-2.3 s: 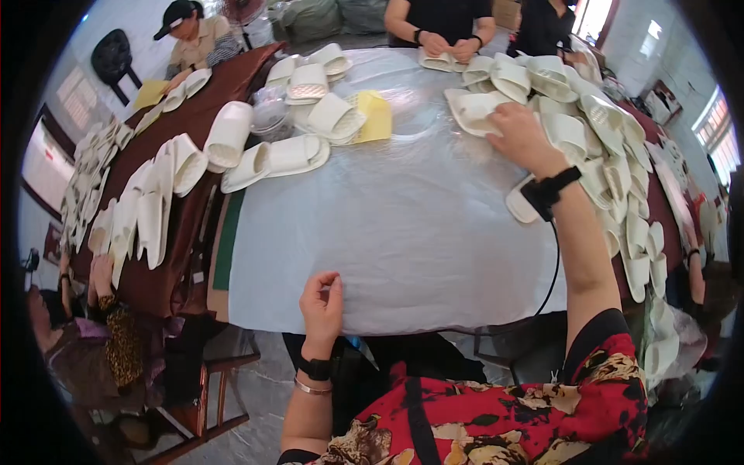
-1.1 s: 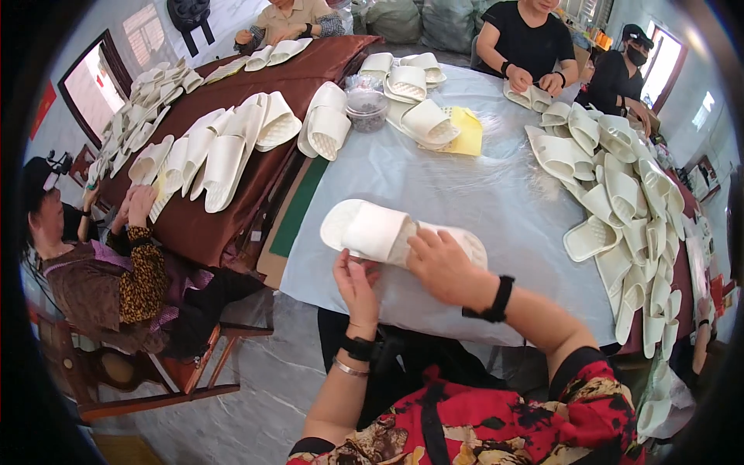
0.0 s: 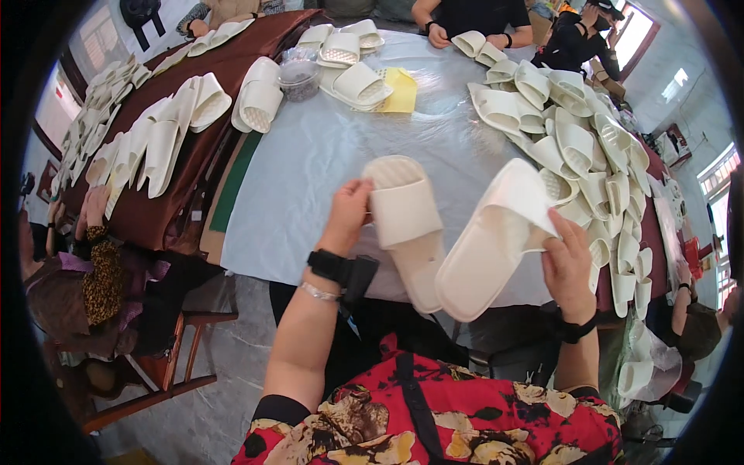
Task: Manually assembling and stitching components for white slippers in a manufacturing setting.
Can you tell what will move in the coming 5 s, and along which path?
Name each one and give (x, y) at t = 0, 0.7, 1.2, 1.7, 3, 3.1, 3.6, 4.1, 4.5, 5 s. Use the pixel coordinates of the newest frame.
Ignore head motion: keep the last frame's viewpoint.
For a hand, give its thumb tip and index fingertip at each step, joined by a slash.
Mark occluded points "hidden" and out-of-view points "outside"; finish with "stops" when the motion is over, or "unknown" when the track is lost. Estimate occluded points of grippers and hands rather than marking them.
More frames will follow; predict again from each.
white slide slipper (left foot): (407, 230) (389, 237) (364, 237) (363, 238) (368, 244) (367, 245) (371, 246) (363, 221) stops
white slide slipper (right foot): (494, 238) (456, 226) (421, 240) (431, 242) stops
thin clear plastic loop fastener: hidden hidden hidden hidden hidden hidden hidden hidden (414, 252) (403, 242)
left hand: (367, 181)/(373, 182) (374, 228)/(350, 197) (350, 233)/(346, 205) (348, 233)/(348, 206) (382, 210)/(365, 187) (369, 208)/(351, 189) (362, 205)/(346, 177) (439, 258)/(449, 259) (406, 248)/(419, 238) (385, 220)/(390, 222)
right hand: (550, 249)/(551, 241) (471, 229)/(458, 206) (445, 248)/(447, 227) (428, 169)/(422, 167) (396, 302)/(409, 300) (436, 279)/(442, 277) (551, 239)/(548, 260) (405, 322)/(412, 315) (419, 258)/(427, 255) (422, 259)/(429, 260)

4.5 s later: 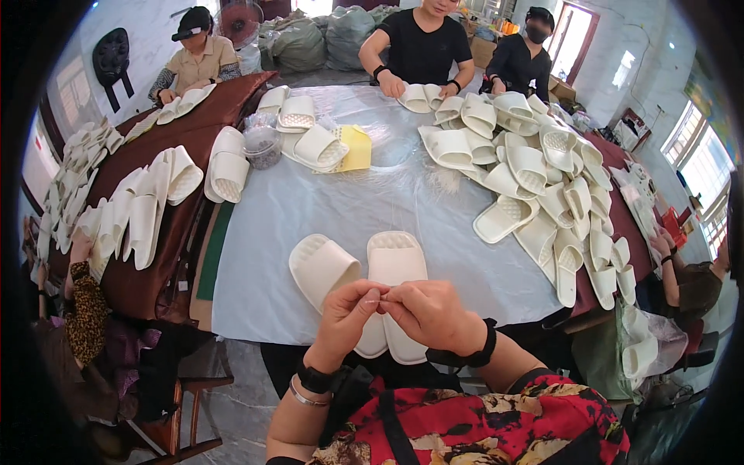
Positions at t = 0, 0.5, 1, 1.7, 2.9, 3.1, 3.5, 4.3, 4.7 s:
white slide slipper (left foot): (329, 277) (329, 277) (347, 298) (343, 305) (406, 317) stops
white slide slipper (right foot): (399, 279) (399, 279) (399, 279) (399, 279) (399, 279) (399, 279) (399, 279) (425, 283) (435, 282)
thin clear plastic loop fastener: (382, 299) (373, 291) (370, 289) hidden (295, 248) (295, 232) hidden hidden hidden
left hand: (374, 296)/(386, 286) (353, 274)/(358, 275) (327, 252)/(320, 242) (331, 264)/(322, 268) (290, 242)/(289, 235) (285, 224)/(283, 218) (319, 228)/(322, 230) (351, 237)/(352, 240) (353, 242)/(354, 244)
right hand: (388, 304)/(393, 300) (392, 304)/(399, 303) (415, 312)/(420, 313) (369, 297)/(377, 295) (374, 324)/(369, 317) (378, 370)/(365, 362) (400, 307)/(399, 297) (435, 276)/(440, 257) (453, 272)/(447, 256)

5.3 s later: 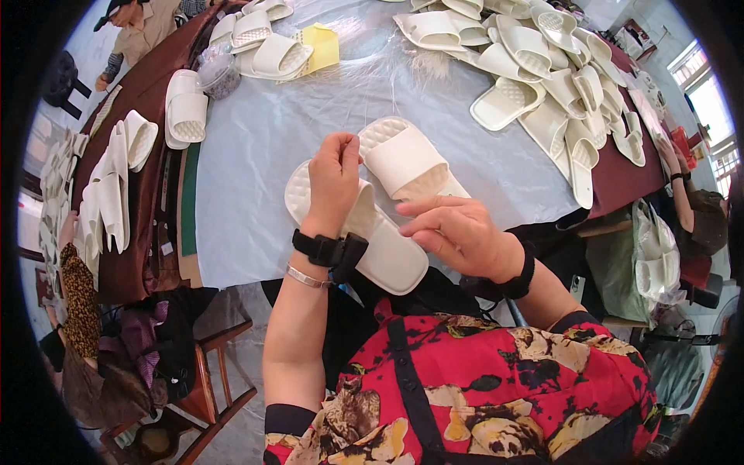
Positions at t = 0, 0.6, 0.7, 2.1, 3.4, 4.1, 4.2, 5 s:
white slide slipper (right foot): (418, 174) (418, 174) (418, 174) (441, 179) (421, 165) stops
thin clear plastic loop fastener: (352, 120) (404, 169) (405, 169) hidden (362, 155) (368, 166) (367, 166) (363, 180)
left hand: (355, 141)/(356, 144) (387, 162)/(380, 152) (390, 164)/(384, 155) (412, 160)/(412, 171) (351, 154)/(348, 153) (353, 160)/(352, 149) (341, 162)/(345, 151) (351, 176)/(347, 175)
right hand: (417, 230)/(416, 220) (421, 182)/(435, 188) (420, 182)/(435, 188) (430, 186)/(423, 173) (436, 177)/(429, 165) (383, 173)/(382, 170) (386, 172)/(383, 170) (374, 186)/(377, 182)

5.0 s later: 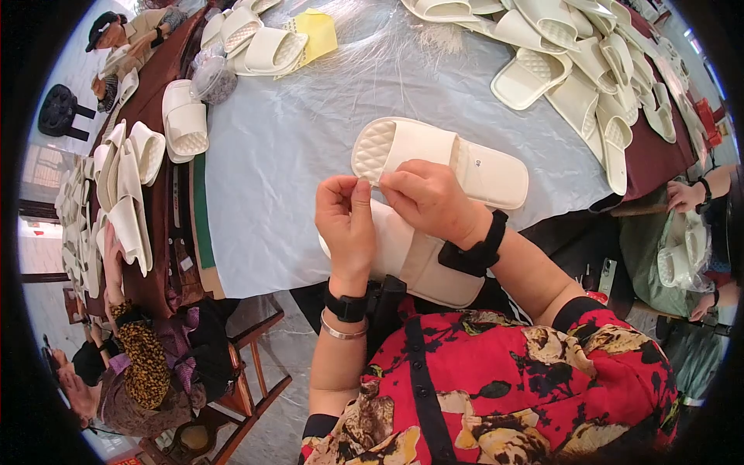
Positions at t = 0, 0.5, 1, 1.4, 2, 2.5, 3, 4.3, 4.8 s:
thin clear plastic loop fastener: (374, 184) (371, 188) (372, 195) (373, 193) (373, 192) (379, 194) (382, 194) stops
left hand: (361, 181)/(356, 179) (356, 190)/(358, 191) (367, 205)/(363, 193) (371, 205)/(370, 187) (369, 203)/(365, 190) (376, 202)/(368, 196) (377, 204)/(370, 199) (378, 201)/(376, 195) (379, 202)/(378, 197)

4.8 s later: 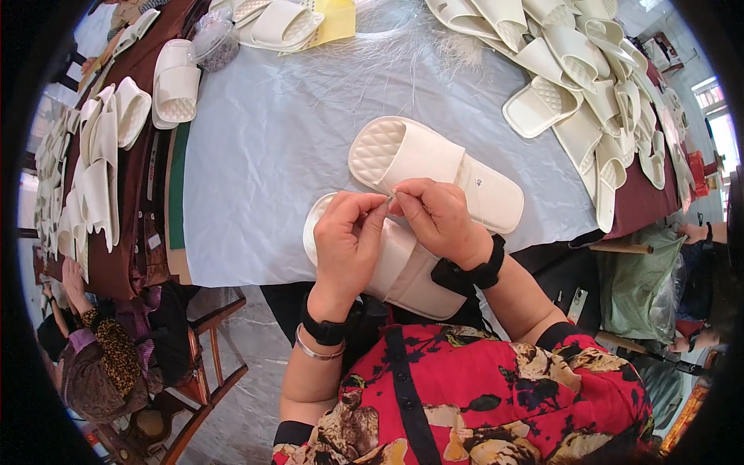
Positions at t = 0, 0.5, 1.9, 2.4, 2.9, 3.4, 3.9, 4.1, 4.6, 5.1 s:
white slide slipper (left foot): (398, 263) (398, 263) (398, 263) (398, 263) (398, 263) (398, 263) (398, 263) (398, 263) (398, 263) (485, 199)
white slide slipper (right foot): (437, 172) (437, 172) (437, 172) (437, 172) (437, 172) (437, 172) (437, 172) (437, 172) (437, 172) (525, 141)
thin clear plastic loop fastener: (391, 198) (387, 200) (385, 212) (382, 213) (380, 214) (379, 213) (371, 212) (373, 209) (384, 197) hidden
left hand: (383, 206)/(382, 200) (382, 208)/(380, 203) (383, 227)/(376, 222) (379, 227)/(375, 223) (375, 229)/(372, 226) (375, 227)/(372, 224) (369, 222)/(367, 217) (368, 218)/(365, 210) (358, 212)/(352, 199) (335, 200)/(334, 195)
right hand: (398, 200)/(397, 192) (396, 203)/(395, 194) (388, 209)/(390, 201) (389, 211)/(386, 202) (388, 211)/(384, 202) (389, 213)/(383, 202) (383, 217)/(376, 208) (382, 220)/(377, 209) (428, 203)/(439, 197) (575, 61)/(573, 51)

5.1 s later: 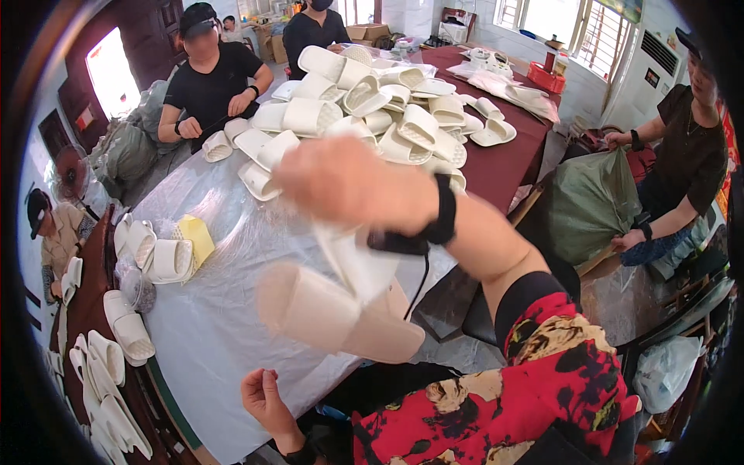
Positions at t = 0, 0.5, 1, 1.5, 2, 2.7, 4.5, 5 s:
white slide slipper (left foot): (337, 316) (351, 51) hidden hidden hidden hidden hidden hidden
white slide slipper (right foot): (358, 238) (372, 44) hidden hidden hidden hidden hidden hidden
nested pair of white slippers: (120, 416) (120, 416) (120, 416) (120, 416) (120, 416) (165, 454) (217, 392) (236, 418)
left hand: (263, 376)/(261, 374) (272, 379)/(270, 377) (272, 380)/(271, 379) (277, 395)/(269, 393) (282, 395)/(273, 394) (249, 413)/(246, 401) (244, 416)/(233, 400) (216, 446)/(215, 409)
right hand: (298, 185)/(295, 176) (390, 36)/(395, 35) (285, 189)/(290, 181) (190, 249)/(193, 247) (130, 411)/(112, 421) (201, 450)/(188, 449) (260, 376)/(249, 362) (292, 381)/(284, 375)

